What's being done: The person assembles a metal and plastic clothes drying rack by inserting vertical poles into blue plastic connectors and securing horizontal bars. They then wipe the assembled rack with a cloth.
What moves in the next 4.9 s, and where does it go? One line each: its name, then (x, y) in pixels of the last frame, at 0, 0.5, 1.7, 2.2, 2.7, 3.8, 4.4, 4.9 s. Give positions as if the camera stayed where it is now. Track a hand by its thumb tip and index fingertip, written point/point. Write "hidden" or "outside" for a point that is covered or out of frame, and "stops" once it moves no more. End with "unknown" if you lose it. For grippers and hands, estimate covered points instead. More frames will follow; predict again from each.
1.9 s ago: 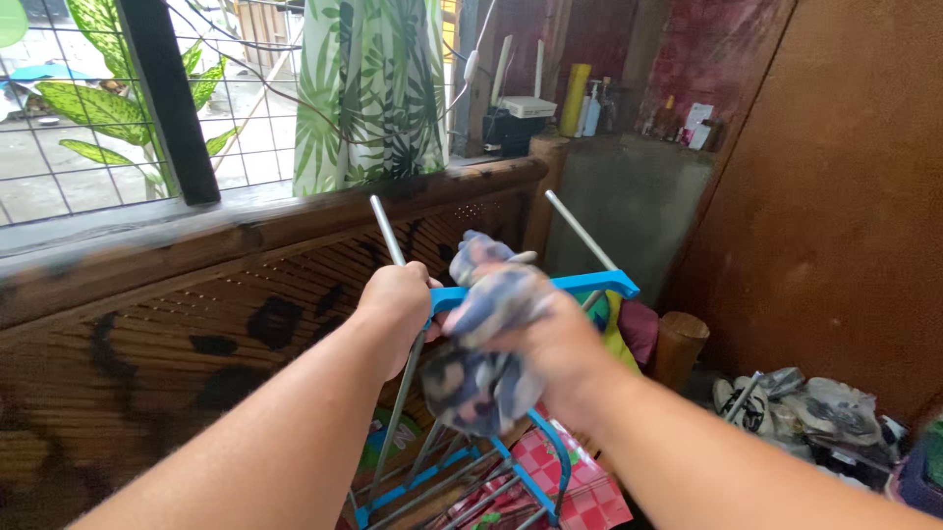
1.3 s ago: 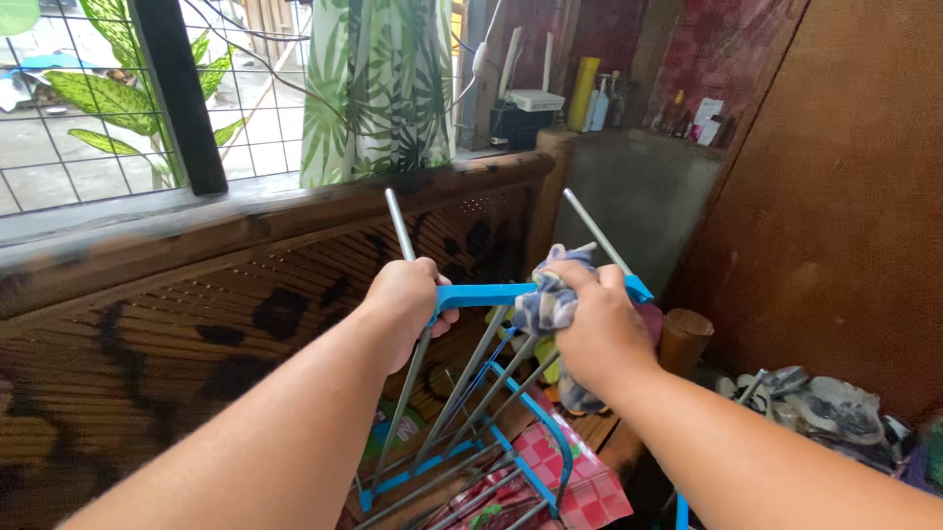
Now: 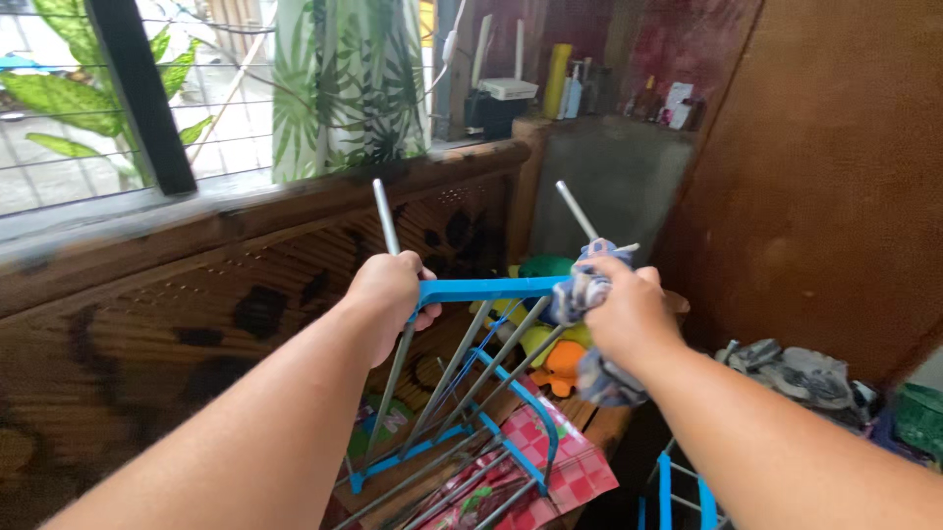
blue patterned cloth: (592, 312) (485, 317) (493, 381) (452, 323) (480, 350) (455, 348) (458, 320) (592, 334)
metal and blue plastic rack: (474, 371) (464, 374) (465, 384) (469, 387) (468, 380) (465, 388) (470, 389) (473, 383)
left hand: (414, 261)/(432, 284) (418, 264)/(436, 288) (428, 271)/(439, 291) (429, 273)/(438, 297) (432, 273)/(441, 300) (437, 280)/(449, 300) (428, 275)/(441, 302) (428, 275)/(443, 302)
right hand: (592, 311)/(575, 265) (480, 314)/(465, 270) (470, 330)/(440, 286) (479, 354)/(449, 287) (464, 331)/(452, 290) (440, 332)/(444, 276) (495, 373)/(466, 263) (595, 327)/(606, 269)

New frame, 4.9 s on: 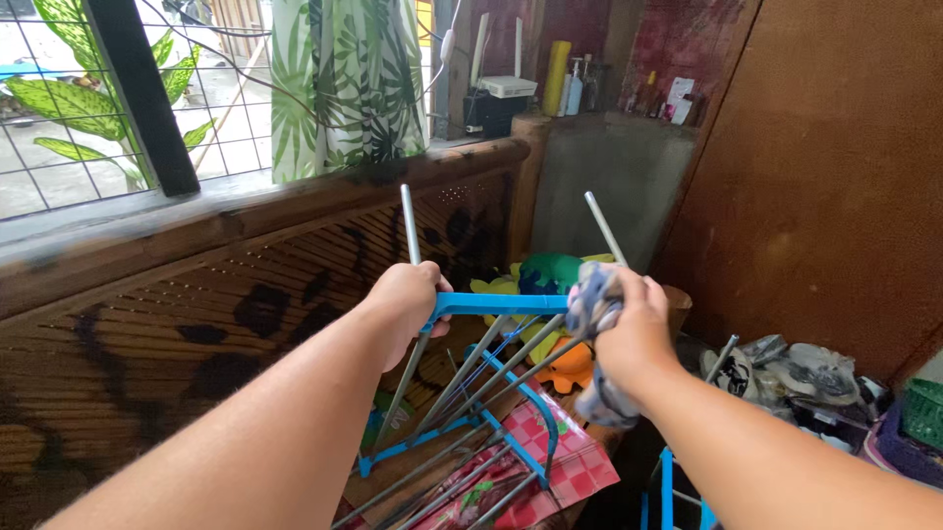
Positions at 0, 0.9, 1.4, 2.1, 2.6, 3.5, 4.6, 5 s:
blue patterned cloth: (597, 331) (558, 321) (481, 360) (549, 472) (417, 478) stops
metal and blue plastic rack: (479, 380) (474, 374) (475, 370) (487, 370) (481, 370) (486, 372) (492, 360) (497, 358)
left hand: (434, 273)/(449, 299) (430, 270)/(445, 294) (421, 265)/(438, 289) (423, 260)/(442, 285) (423, 261)/(435, 282) (404, 223)/(418, 240) (399, 225)/(410, 242) (393, 215)/(405, 232)
right hand: (600, 324)/(611, 266) (578, 290)/(564, 295) (493, 292)/(479, 317) (534, 404)/(510, 427) (489, 274)/(493, 296) (439, 296)/(453, 306) (468, 267)/(461, 275) (452, 297)/(476, 303)

